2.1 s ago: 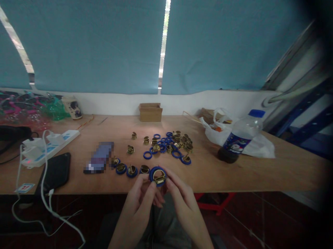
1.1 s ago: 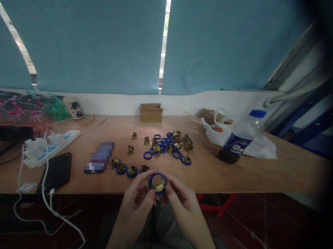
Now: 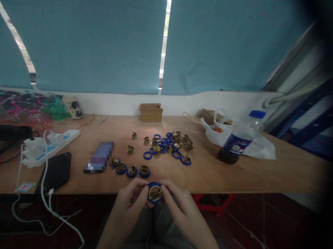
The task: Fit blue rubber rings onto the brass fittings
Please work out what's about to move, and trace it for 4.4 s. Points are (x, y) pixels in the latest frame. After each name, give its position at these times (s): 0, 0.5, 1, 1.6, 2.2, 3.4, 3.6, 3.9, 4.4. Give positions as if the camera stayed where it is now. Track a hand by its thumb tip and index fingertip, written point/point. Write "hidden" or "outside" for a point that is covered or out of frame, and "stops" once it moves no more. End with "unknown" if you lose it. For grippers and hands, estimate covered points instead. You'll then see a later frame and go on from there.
brass fitting: (155, 194) (154, 194) (155, 183) (152, 179) (144, 175) (140, 176) (141, 176) (141, 176) (146, 180)
blue rubber ring: (155, 192) (154, 189) (155, 183) (151, 181) (144, 176) (141, 176) (141, 176) (142, 176) (146, 180)
left hand: (149, 186)/(154, 190) (148, 184)/(153, 189) (150, 184)/(154, 177) (155, 186)/(152, 169) (147, 183)/(141, 168) (144, 184)/(137, 169) (145, 185)/(138, 169) (144, 181)/(141, 167) (147, 184)/(148, 169)
right hand: (161, 187)/(152, 188) (161, 186)/(154, 188) (161, 185)/(157, 190) (159, 187)/(153, 184) (171, 166)/(169, 165) (164, 191)/(159, 188) (166, 186)/(162, 188) (166, 181)/(165, 191) (158, 191)/(158, 203)

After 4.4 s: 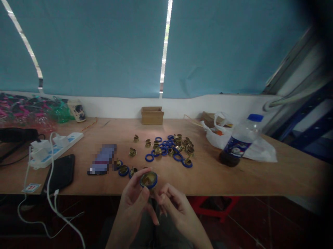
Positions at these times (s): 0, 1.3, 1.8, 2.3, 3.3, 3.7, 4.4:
brass fitting: (149, 181) (150, 184) (153, 189) (154, 192) (156, 198) (156, 199) (159, 202)
blue rubber ring: (149, 181) (150, 184) (153, 190) (154, 193) (159, 198) (158, 199) (161, 202)
left hand: (149, 184)/(150, 170) (153, 193)/(147, 174) (160, 201)/(151, 177) (159, 203)/(158, 180) (158, 203)/(165, 189) (158, 206)/(165, 188) (163, 210)/(167, 192)
right hand: (160, 192)/(160, 205) (176, 194)/(173, 210) (179, 191)/(177, 209) (178, 187)/(176, 207) (170, 190)/(167, 205) (168, 192)/(165, 206) (170, 196)/(170, 210)

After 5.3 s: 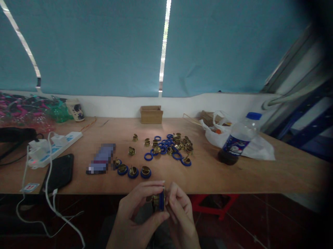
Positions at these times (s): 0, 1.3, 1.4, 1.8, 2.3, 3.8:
left hand: (164, 211)/(164, 192) (162, 209)/(162, 191) (163, 209)/(163, 192) (162, 214)/(165, 193) (161, 212)/(168, 197) (156, 186)/(161, 189)
right hand: (171, 195)/(171, 208) (170, 199)/(168, 211) (170, 199)/(168, 211) (169, 201)/(171, 212) (168, 198)/(172, 212) (161, 192)/(160, 207)

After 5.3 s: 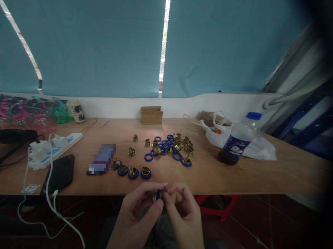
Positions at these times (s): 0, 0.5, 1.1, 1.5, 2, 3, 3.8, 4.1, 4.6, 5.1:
brass fitting: (158, 196) (157, 198) (156, 194) (142, 189) (119, 185) (116, 168) hidden hidden (115, 169) (115, 169)
blue rubber ring: (158, 196) (156, 198) (154, 194) (146, 186) (120, 186) (115, 170) hidden hidden (115, 171) (115, 171)
brass fitting: (132, 151) (132, 151) (132, 151) (132, 151) (132, 151) (132, 151) (133, 147) (133, 146) (141, 182) (153, 184)
blue rubber ring: (149, 157) (149, 157) (149, 157) (149, 157) (149, 157) (149, 157) (154, 159) (158, 159) (154, 184) (151, 183)
left hand: (160, 201)/(166, 190) (165, 210)/(166, 186) (163, 208)/(161, 182) (151, 190)/(148, 181) (124, 183)/(119, 185) (120, 176)/(115, 170) (135, 147)/(132, 142) (141, 146)/(137, 146) (155, 184)/(149, 174) (150, 190)/(149, 167)
right hand: (164, 190)/(167, 197) (162, 188)/(165, 198) (163, 187)/(166, 194) (165, 184)/(166, 192) (165, 182)/(165, 191) (152, 163)/(149, 159) (156, 161)/(155, 165) (159, 162)/(161, 157) (155, 190)/(157, 171) (156, 192)/(154, 171)

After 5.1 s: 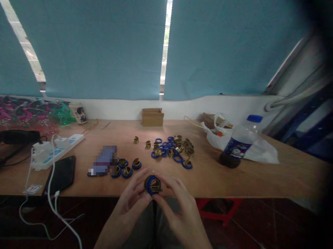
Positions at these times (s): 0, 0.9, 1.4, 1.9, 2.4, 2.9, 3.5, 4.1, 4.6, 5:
brass fitting: (154, 185) (159, 185) (160, 188) (160, 188) (161, 190) (156, 197) (150, 182) (149, 179) stops
blue rubber ring: (152, 185) (158, 182) (159, 185) (159, 185) (159, 187) (156, 191) (148, 184) (149, 180) stops
left hand: (151, 192)/(150, 169) (156, 186)/(159, 174) (157, 188)/(160, 176) (158, 189)/(160, 176) (159, 190)/(163, 183) (151, 189)/(158, 189) (152, 188)/(149, 171) (154, 184)/(150, 170) stops
right hand: (157, 195)/(155, 173) (164, 187)/(159, 174) (166, 187)/(159, 174) (167, 189)/(158, 176) (168, 187)/(160, 177) (164, 193)/(156, 190) (158, 192)/(152, 187) (186, 165)/(181, 164) (181, 167)/(177, 164) (179, 176)/(173, 169)

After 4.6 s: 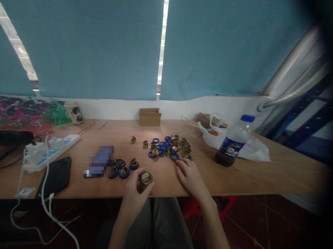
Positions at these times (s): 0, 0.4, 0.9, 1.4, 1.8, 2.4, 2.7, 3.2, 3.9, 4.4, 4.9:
brass fitting: (146, 178) (146, 178) (145, 180) (145, 180) (148, 186) (149, 196) (141, 200) (136, 198) (150, 190) (155, 197) (155, 202)
blue rubber ring: (146, 179) (146, 179) (145, 181) (145, 180) (146, 187) (148, 197) (140, 201) (135, 199) (148, 191) (154, 198) (156, 202)
left hand: (151, 182)/(147, 170) (151, 182)/(148, 172) (150, 183)/(148, 173) (150, 185)/(144, 172) (150, 194)/(145, 175) (153, 205)/(152, 184) (152, 193)/(155, 194) (153, 185)/(151, 200) (156, 200)/(152, 180) (161, 211)/(158, 185) (162, 214)/(163, 190)
right hand: (178, 166)/(173, 163) (176, 175)/(170, 169) (167, 191)/(163, 177) (168, 201)/(162, 197) (173, 188)/(167, 188) (166, 186)/(166, 187) (161, 193)/(163, 195) (154, 194)/(152, 200) (166, 181)/(165, 196) (165, 191)/(164, 205) (165, 204)/(165, 208)

